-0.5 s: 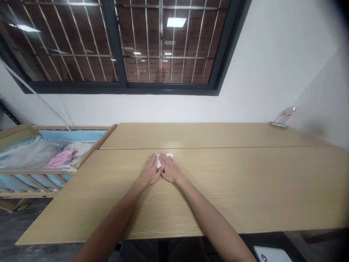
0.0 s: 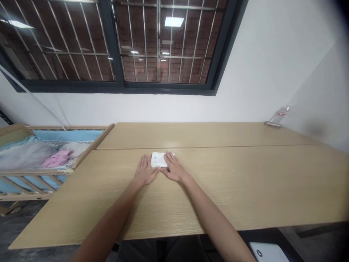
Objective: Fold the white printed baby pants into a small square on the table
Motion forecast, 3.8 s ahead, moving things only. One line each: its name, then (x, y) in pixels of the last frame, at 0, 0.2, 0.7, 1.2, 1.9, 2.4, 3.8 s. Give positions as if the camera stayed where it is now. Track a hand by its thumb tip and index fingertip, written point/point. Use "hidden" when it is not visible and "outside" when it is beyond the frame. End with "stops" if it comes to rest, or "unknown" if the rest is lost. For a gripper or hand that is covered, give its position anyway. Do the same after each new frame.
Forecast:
white printed baby pants: (161, 160) (162, 160) (162, 159) (159, 161) (159, 169) stops
left hand: (159, 167)/(150, 155) (161, 169)/(158, 155) (156, 164)/(159, 158) (151, 160)/(148, 153) (153, 171)/(152, 168) (173, 190)/(164, 179) (154, 171)/(147, 172)
right hand: (160, 169)/(164, 154) (163, 170)/(165, 154) (169, 166)/(164, 155) (168, 155)/(172, 149) (163, 158)/(165, 156) (156, 175)/(148, 166) (160, 160)/(162, 160)

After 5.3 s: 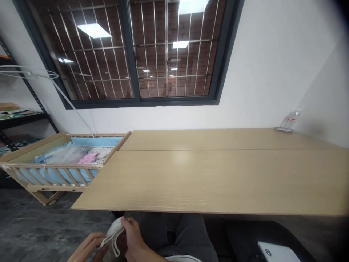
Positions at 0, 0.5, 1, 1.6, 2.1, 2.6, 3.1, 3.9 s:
white printed baby pants: (113, 237) (97, 236) (116, 209) (165, 179) (166, 186) (169, 177) (167, 173) (160, 173)
right hand: (123, 217)/(126, 224) (109, 242)/(111, 231) (142, 191)/(143, 183) (182, 152)/(178, 150) (181, 160)/(176, 159) (179, 158)/(176, 157) (180, 153)/(180, 150) (169, 145)/(171, 143)

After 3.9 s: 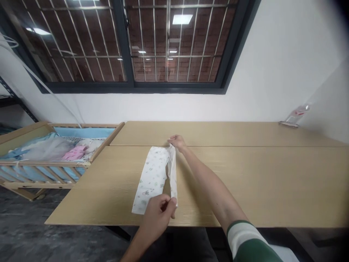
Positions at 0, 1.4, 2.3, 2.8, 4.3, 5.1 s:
white printed baby pants: (157, 177) (151, 177) (152, 180) (160, 181) (166, 175) (168, 170)
left hand: (175, 196)/(172, 213) (151, 227)/(149, 210) unknown
right hand: (167, 141)/(170, 139) (132, 209)/(122, 193) (150, 157)/(149, 150) (156, 156)/(153, 150) (178, 182)/(170, 175) (172, 153)/(171, 150)

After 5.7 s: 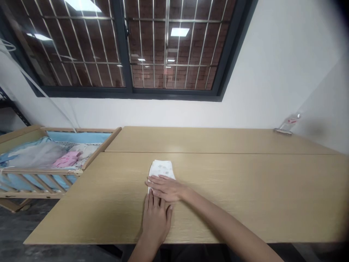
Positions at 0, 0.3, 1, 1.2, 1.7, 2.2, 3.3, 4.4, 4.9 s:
white printed baby pants: (162, 175) (162, 179) (163, 176) (164, 171) (164, 168) (162, 166) (162, 167) (162, 169) (164, 171)
left hand: (169, 204)/(164, 192) (168, 204)/(163, 189) (154, 187)/(155, 191) (156, 175)/(155, 178) (157, 165)/(155, 168) (154, 164)/(150, 165) (163, 176)/(159, 159) (156, 165)/(154, 162) (156, 169)/(153, 166)
right hand: (153, 192)/(146, 183) (158, 173)/(153, 164) (167, 186)/(163, 175) (169, 191)/(164, 175) (171, 163)/(170, 164) (169, 161)/(171, 158) (166, 168)/(169, 157) (169, 161)/(170, 161) (169, 166)/(176, 157)

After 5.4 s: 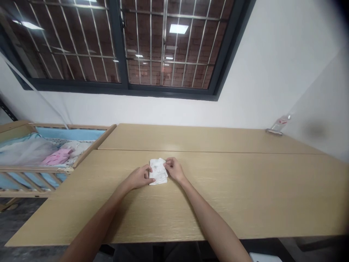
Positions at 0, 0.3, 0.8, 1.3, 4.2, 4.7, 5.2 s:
white printed baby pants: (158, 171) (156, 170) (157, 169) (157, 171) hidden hidden (127, 216)
left hand: (154, 178)/(151, 172) (162, 184)/(159, 172) (165, 193)/(162, 179) (165, 193)/(161, 179) unknown
right hand: (165, 163)/(166, 160) (159, 167)/(156, 160) (150, 181)/(144, 172) (155, 168)/(152, 159) unknown

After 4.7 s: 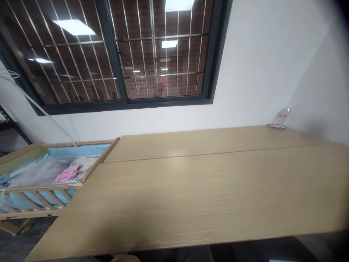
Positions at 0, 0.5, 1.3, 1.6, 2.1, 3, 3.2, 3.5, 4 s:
white printed baby pants: hidden (131, 219) (164, 208) (165, 206) (164, 192) (161, 191) (161, 191) (157, 193) (145, 201)

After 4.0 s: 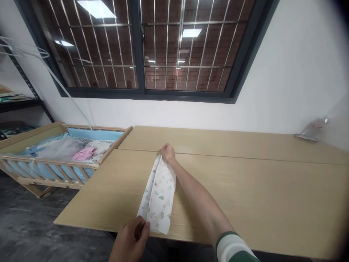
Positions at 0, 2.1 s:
right hand: (163, 150)/(163, 148) (164, 163)/(160, 156)

